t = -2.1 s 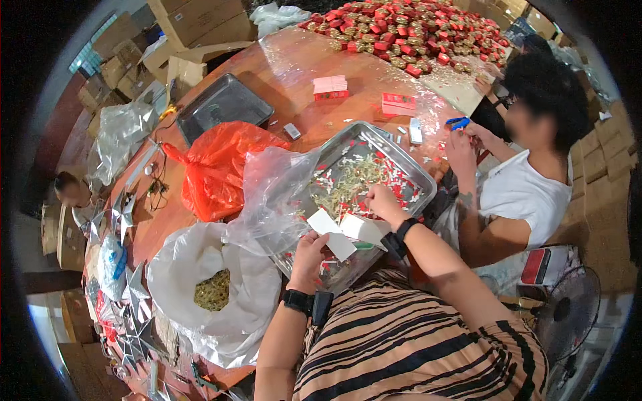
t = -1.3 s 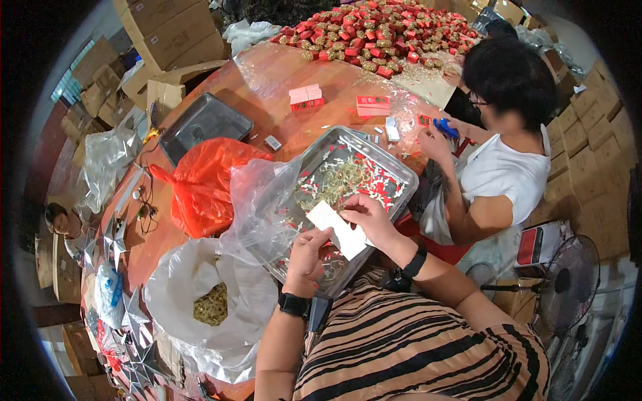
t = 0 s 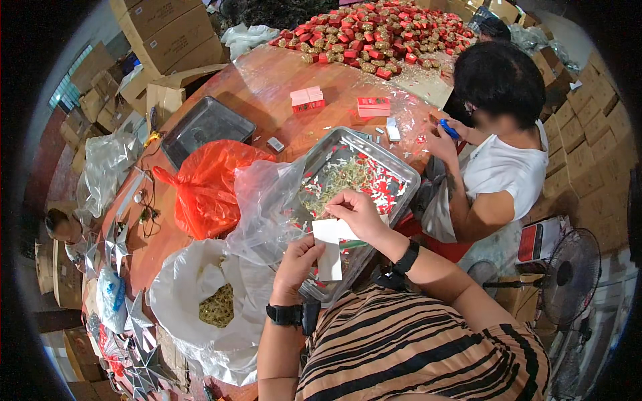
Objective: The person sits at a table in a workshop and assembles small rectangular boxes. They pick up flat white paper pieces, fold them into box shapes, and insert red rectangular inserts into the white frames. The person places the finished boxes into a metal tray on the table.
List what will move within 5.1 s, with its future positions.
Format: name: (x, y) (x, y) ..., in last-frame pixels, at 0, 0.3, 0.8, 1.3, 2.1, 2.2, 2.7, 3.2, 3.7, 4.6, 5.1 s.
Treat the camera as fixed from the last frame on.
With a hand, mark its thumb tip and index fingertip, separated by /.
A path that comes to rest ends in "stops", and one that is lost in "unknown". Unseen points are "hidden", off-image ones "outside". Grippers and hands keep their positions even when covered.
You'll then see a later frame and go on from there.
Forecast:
red and white paper card: (327, 249) (321, 246) (317, 240) (322, 245) (312, 222) (311, 222) (307, 226) (321, 228) (322, 233) (326, 228) (340, 209)
left hand: (323, 246)/(329, 246) (319, 243)/(325, 245) (313, 236)/(320, 238) (312, 234)/(314, 222) (307, 223)/(311, 217) (306, 222)/(309, 217) (300, 225)/(303, 227) (313, 232)/(324, 229) (315, 237)/(317, 243) (321, 235)/(324, 239) (341, 212)/(343, 212)
right hand: (329, 207)/(329, 209) (325, 221)/(324, 221) (336, 227)/(336, 226) (331, 219)/(333, 215) (329, 240)/(332, 237) (328, 239)/(329, 229) (335, 243)/(324, 226) (324, 223)/(323, 220) (329, 214)/(330, 202) (331, 223)/(336, 224) (358, 184)/(350, 176)

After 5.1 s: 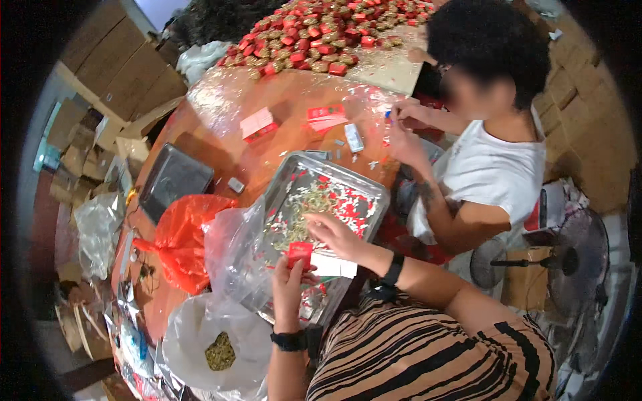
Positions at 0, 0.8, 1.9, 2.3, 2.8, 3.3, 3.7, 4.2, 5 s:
red and white paper card: (299, 256) (320, 239) (351, 161) hidden hidden hidden hidden hidden hidden
stack of red and white cards: (334, 266) (334, 266) (334, 266) (313, 262) (300, 277) (289, 282) (309, 279) (293, 289) (300, 284)
left hand: (300, 260)/(303, 258) (324, 246)/(322, 240) (306, 277)/(306, 277) (325, 272)/(334, 267) (290, 272)/(284, 267) (312, 269)/(277, 265) (321, 266)/(311, 263) (289, 274)/(285, 266) (292, 269)/(286, 263)
right hand: (310, 229)/(304, 217) (327, 225)/(324, 230) (354, 161)/(359, 159) (333, 267)/(336, 256) (333, 275)/(323, 264) (330, 282)/(311, 264) (335, 281)/(318, 265) (323, 263)/(318, 268) (320, 265)/(317, 259)

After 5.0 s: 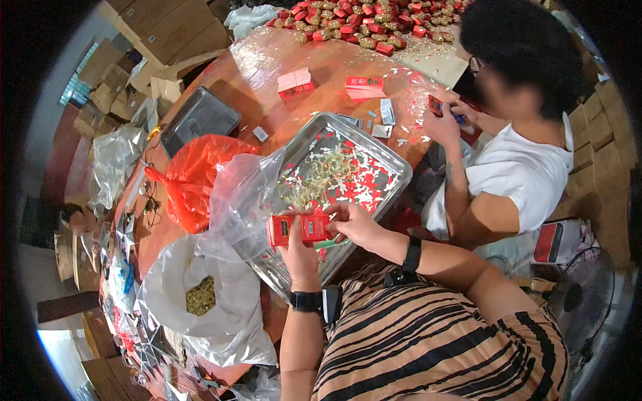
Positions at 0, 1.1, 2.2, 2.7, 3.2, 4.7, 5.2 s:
stack of red and white cards: (301, 230) (308, 217) (328, 229) (326, 233) (322, 239) (304, 212) (321, 215)
left hand: (297, 220)/(292, 212) (300, 239)/(296, 237) (325, 240)/(319, 241) (320, 239)/(322, 235) (316, 243)/(325, 240) (285, 205)/(285, 205) (306, 217)/(306, 217)
right hand: (327, 225)/(325, 218) (331, 218)/(330, 211) (334, 222)/(331, 215) (335, 229)/(333, 218) (335, 217)/(330, 219) (333, 215)/(331, 214) (336, 212)/(335, 206)

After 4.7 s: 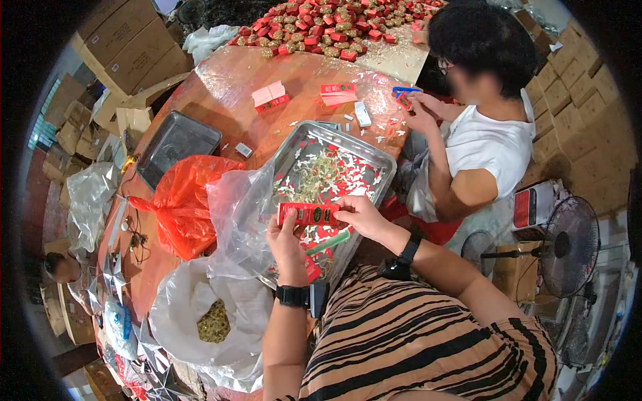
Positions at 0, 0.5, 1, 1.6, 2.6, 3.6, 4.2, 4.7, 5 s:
stack of red and white cards: (308, 215) (328, 215) (316, 225) (309, 235) (323, 241) (311, 236) (320, 238) (328, 246) (328, 246)
red and white card with hang slot: hidden hidden hidden hidden (309, 227) (310, 230) (311, 232) (304, 249) (305, 230)
red printed flat card: hidden hidden hidden hidden hidden (260, 238) (265, 229) (270, 221) (270, 221)
left hand: (290, 211)/(290, 210) (313, 218)/(313, 218) (295, 224)/(295, 222) (291, 227)/(292, 225) (312, 234)/(316, 228) (252, 248)/(242, 243) (310, 245)/(312, 245) (298, 247)/(301, 242) (303, 229)/(302, 219)
right hand: (335, 213)/(332, 213) (336, 211)/(333, 206) (343, 218)/(341, 220) (318, 239)/(319, 236) (330, 233)/(335, 231) (323, 250)/(324, 230) (326, 240)/(325, 227) (320, 202)/(322, 197) (326, 186)/(326, 189)

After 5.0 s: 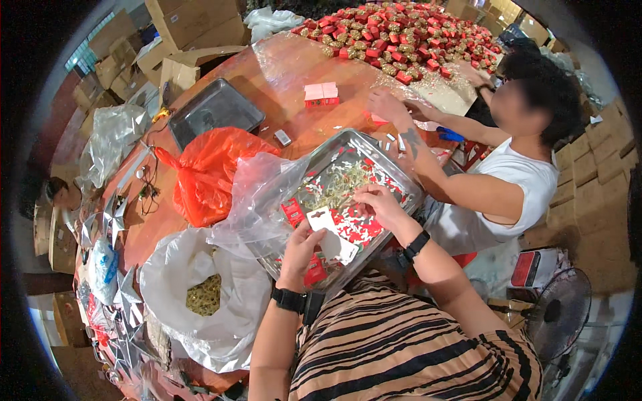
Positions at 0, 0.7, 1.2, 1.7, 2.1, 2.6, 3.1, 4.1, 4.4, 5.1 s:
stack of red and white cards: (344, 251) (344, 251) (344, 251) (344, 251) (344, 251) (344, 251) (344, 251) (344, 251) (335, 240) (338, 243)
red and white card with hang slot: (325, 232) (344, 234) (335, 243) (335, 238) (338, 228) (337, 231) (342, 239) (396, 187) stops
left hand: (323, 230)/(325, 220) (338, 227)/(341, 222) (333, 234)/(333, 234) (333, 231)/(335, 230) (335, 220)/(338, 219) (325, 219)/(332, 219) (333, 225)/(335, 230) (308, 232)/(313, 234) (309, 238)/(313, 241) (307, 221)/(303, 224)
right hand: (357, 196)/(355, 199) (360, 204)/(357, 200) (346, 219)/(338, 202) (346, 225)/(341, 209) (348, 210)/(350, 207) (351, 238)/(343, 234) (342, 224)/(346, 228) (395, 182)/(401, 182) (336, 245)/(341, 237) (341, 239)/(347, 238)

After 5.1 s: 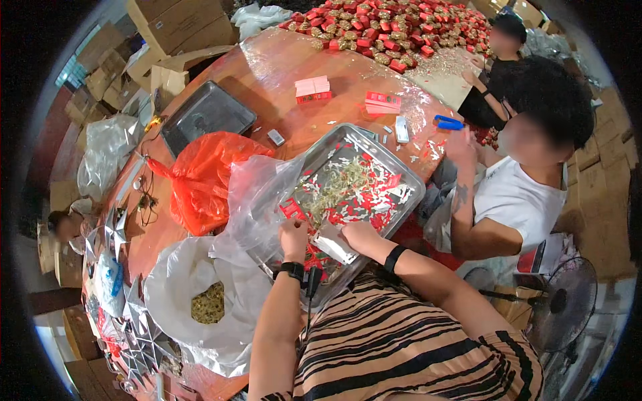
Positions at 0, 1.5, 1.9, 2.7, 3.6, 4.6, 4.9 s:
red and white card with hang slot: hidden (311, 248) (310, 243) (317, 220) (364, 208) (384, 179) (392, 175)
left hand: (306, 222)/(301, 225) (305, 242)/(308, 231) (297, 229)/(290, 214) (308, 226)/(315, 219) (335, 235)/(333, 225) (311, 220)/(307, 214) (271, 268)/(257, 262)
right hand: (341, 238)/(347, 236) (315, 231)/(311, 215) (333, 243)/(317, 240) (336, 232)/(327, 228) (369, 208)/(370, 208) (388, 180)/(391, 181) (397, 176)/(400, 176)

